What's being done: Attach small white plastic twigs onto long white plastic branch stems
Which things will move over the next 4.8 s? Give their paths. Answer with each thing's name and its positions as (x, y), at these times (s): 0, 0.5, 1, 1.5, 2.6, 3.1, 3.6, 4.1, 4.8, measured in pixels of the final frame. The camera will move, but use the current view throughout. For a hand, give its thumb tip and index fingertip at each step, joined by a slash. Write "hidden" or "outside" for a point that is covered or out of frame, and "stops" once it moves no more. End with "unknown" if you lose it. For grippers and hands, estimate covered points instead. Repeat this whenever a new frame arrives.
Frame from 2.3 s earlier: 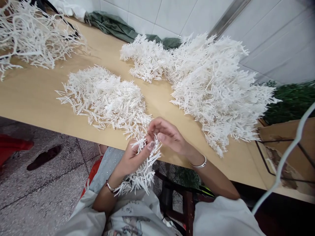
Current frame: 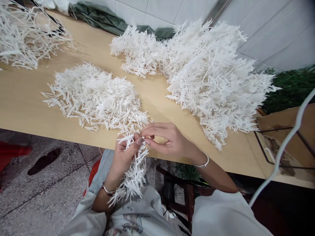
long white plastic branch stem: (134, 170) (133, 170) (131, 181) (130, 171) (132, 170) (132, 167) (135, 168) (135, 169) (136, 166)
left hand: (142, 138)/(138, 150) (145, 138)/(137, 150) (139, 147)/(131, 160) (132, 135)/(132, 148) (139, 134)/(137, 144) (140, 134)/(136, 145) (143, 137)/(139, 146) (138, 132)/(135, 145) (137, 131)/(135, 143)
right hand: (146, 140)/(141, 141) (146, 136)/(144, 141) (171, 107)/(172, 115) (147, 123)/(147, 124) (144, 137)/(141, 137) (146, 136)/(145, 139) (147, 136)/(145, 140) (158, 117)/(157, 121) (145, 135)/(137, 126)

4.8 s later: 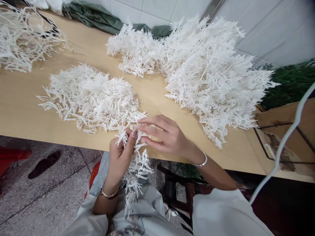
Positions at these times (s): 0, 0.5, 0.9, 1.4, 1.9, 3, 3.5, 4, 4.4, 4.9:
long white plastic branch stem: (135, 168) (132, 172) (120, 195) (130, 178) (139, 171) (136, 173) (136, 170) (140, 173) (139, 179) (139, 174)
small white plastic twig: (137, 127) (140, 140) (151, 164) (147, 126) hidden hidden hidden hidden hidden hidden
left hand: (136, 133)/(134, 145) (137, 136)/(135, 144) (137, 143)/(129, 154) (128, 129)/(123, 141) (139, 136)/(139, 147) (138, 139)/(139, 148) (134, 132)/(138, 143) (138, 135)/(139, 146) (140, 136)/(138, 147) (138, 136)/(135, 151)
right hand: (144, 136)/(136, 128) (142, 143)/(143, 146) (149, 162)/(154, 168) (146, 126)/(156, 134) (142, 144)/(151, 150) (146, 120)/(157, 123) (142, 147)/(146, 152) (141, 153)/(146, 155) (136, 162)/(145, 156) (138, 158)/(143, 157)

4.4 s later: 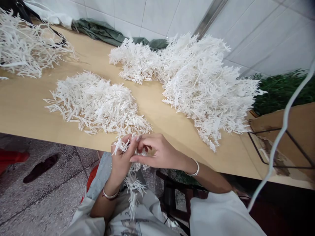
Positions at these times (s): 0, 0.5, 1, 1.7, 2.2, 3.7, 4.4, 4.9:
long white plastic branch stem: (134, 176) (135, 172) (129, 176) (121, 178) (129, 170) (127, 174) (133, 174) (134, 174)
small white plastic twig: hidden hidden (137, 155) (142, 159) (139, 133) hidden hidden hidden
left hand: (137, 137)/(135, 147) (135, 137)/(132, 151) (136, 143)/(134, 151) (126, 137)/(123, 150) (131, 135)/(127, 143) (108, 130)/(127, 150) (117, 140)/(137, 150) (127, 136)/(137, 146)
right hand: (132, 160)/(141, 155) (135, 156)/(139, 156) (138, 157)/(144, 159) (140, 155)/(145, 159) (139, 131)/(145, 133) (136, 139)/(147, 144) (142, 146)/(137, 148) (136, 149)/(139, 148)

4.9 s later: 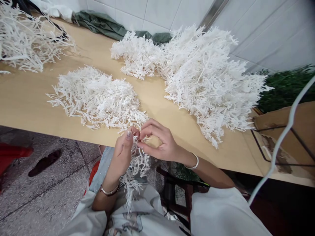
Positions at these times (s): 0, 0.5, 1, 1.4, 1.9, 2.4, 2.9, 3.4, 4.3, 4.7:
long white plastic branch stem: (136, 168) (138, 167) (140, 166) (145, 165) (143, 166) (150, 175) (146, 168) (162, 166) (167, 161) (167, 163)
left hand: (130, 130)/(139, 141) (130, 132)/(138, 138) (130, 132)/(135, 137) (142, 137)/(135, 150) (137, 133)/(136, 139) (130, 138)/(122, 156) (133, 125)/(133, 125) (148, 138)/(142, 119) (154, 130)/(160, 121) (153, 130)/(149, 119)
right hand: (139, 143)/(142, 142) (138, 142)/(142, 144) (139, 142)/(140, 145) (145, 142)/(151, 144) (145, 143)/(154, 145) (150, 153)/(160, 157) (146, 135)/(156, 142) (162, 127)/(165, 134) (177, 121)/(179, 129) (174, 120)/(178, 129)

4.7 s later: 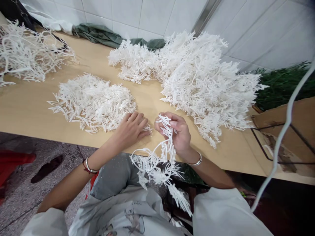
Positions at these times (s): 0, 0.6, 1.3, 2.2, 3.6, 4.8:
left hand: (150, 133)/(146, 122) (145, 111)/(140, 112) (119, 99)/(115, 83) (140, 126)/(139, 121) (121, 96)/(120, 79) (140, 131)/(143, 113)
right hand: (165, 122)/(170, 130) (166, 120)/(168, 128) (164, 119)/(167, 127) (167, 124)/(169, 134) (162, 120)/(165, 130) (164, 125)/(167, 137)

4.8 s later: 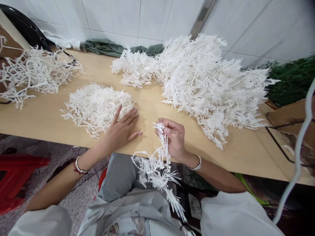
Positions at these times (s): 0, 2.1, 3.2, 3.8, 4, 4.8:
long white plastic branch stem: (158, 167) (154, 164) (161, 157) (155, 154) (153, 153) (148, 150)
small white plastic twig: hidden hidden hidden (132, 128) (129, 128) (138, 132)
left hand: (142, 133)/(145, 116) (140, 131)/(137, 141) (147, 137)/(137, 149) (134, 129)/(133, 134) (133, 130)/(130, 129) (139, 134)/(135, 145)
right hand: (162, 127)/(166, 138) (145, 135)/(154, 142) (152, 141)/(156, 148) (147, 131)/(150, 137) (143, 127)/(147, 134) (136, 126)/(142, 134)

